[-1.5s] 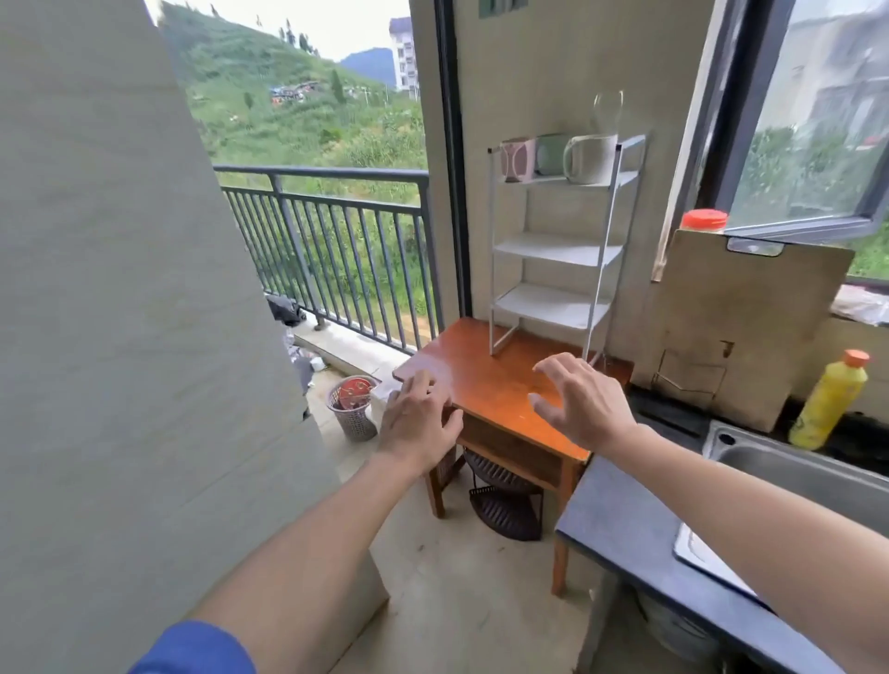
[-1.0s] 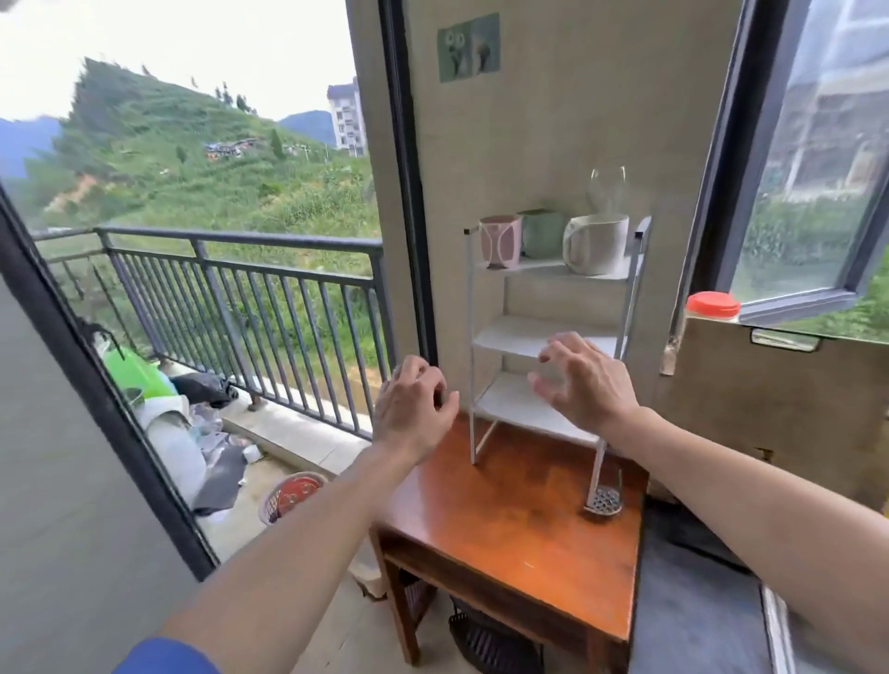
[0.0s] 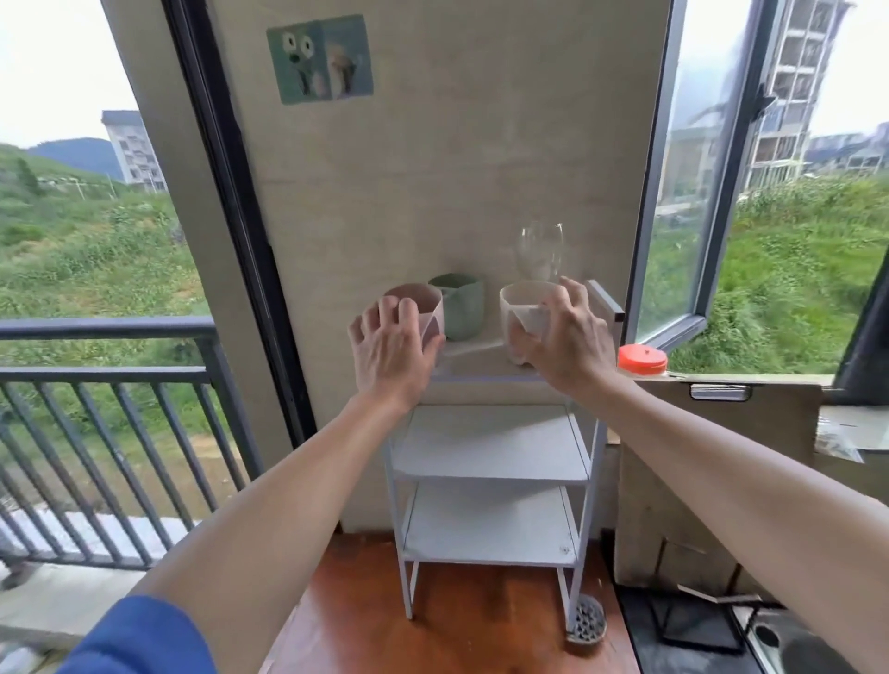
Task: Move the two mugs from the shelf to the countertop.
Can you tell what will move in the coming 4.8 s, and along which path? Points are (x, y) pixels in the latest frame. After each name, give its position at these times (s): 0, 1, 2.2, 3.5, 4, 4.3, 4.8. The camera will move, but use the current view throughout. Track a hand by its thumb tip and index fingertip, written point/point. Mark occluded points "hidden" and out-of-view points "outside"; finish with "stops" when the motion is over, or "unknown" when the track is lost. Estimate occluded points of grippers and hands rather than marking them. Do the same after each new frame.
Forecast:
pink plastic mug: (417, 317) outside hidden hidden hidden hidden hidden
cream plastic mug: (529, 317) outside hidden hidden hidden hidden hidden
left hand: (438, 334)/(408, 318) outside unknown
right hand: (512, 319)/(546, 297) outside unknown

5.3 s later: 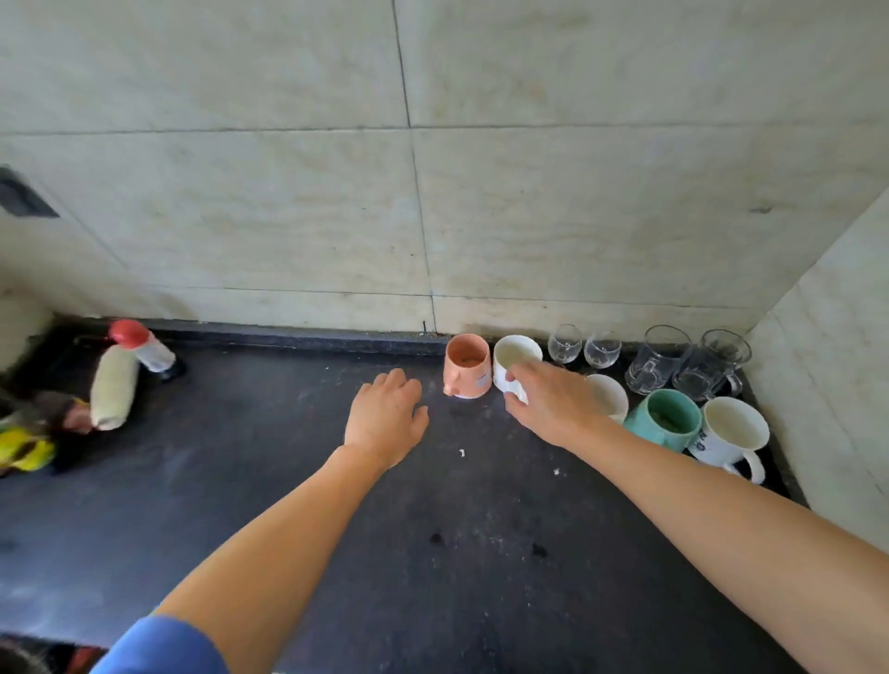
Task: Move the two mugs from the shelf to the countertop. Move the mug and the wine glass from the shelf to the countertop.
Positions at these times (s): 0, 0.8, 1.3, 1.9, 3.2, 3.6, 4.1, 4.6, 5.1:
left hand: (423, 403)/(413, 399) outside unknown
right hand: (510, 389)/(512, 377) outside unknown

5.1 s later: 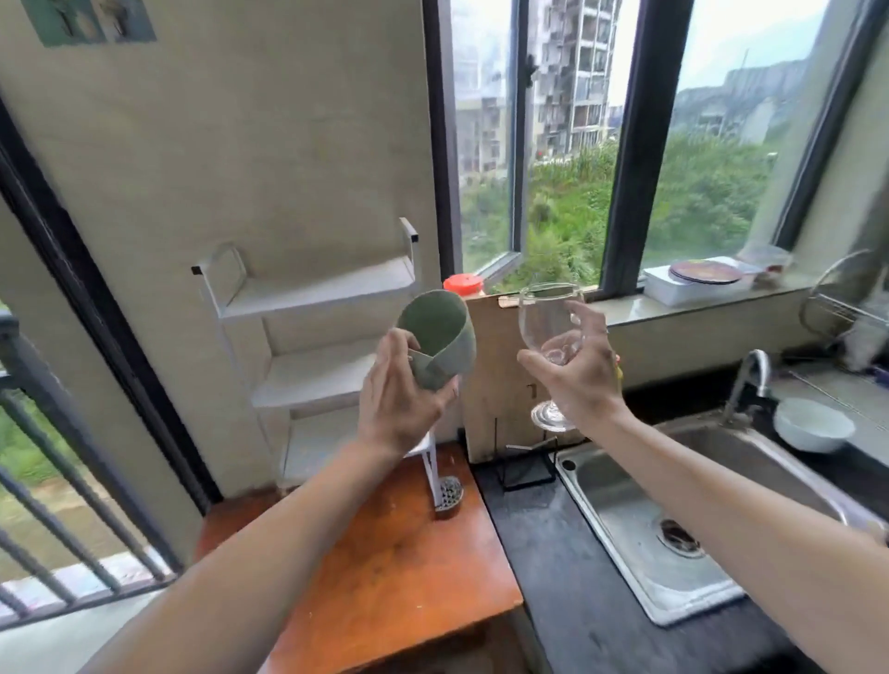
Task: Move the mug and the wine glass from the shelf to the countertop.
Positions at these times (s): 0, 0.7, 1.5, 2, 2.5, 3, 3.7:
light green plastic mug: (438, 338) (882, 491) outside outside outside outside outside
large clear wine glass: (551, 338) outside hidden hidden hidden outside outside
left hand: (457, 382)/(415, 353) (876, 526)/(848, 479) outside outside outside outside outside
right hand: (519, 351)/(562, 301) outside unknown

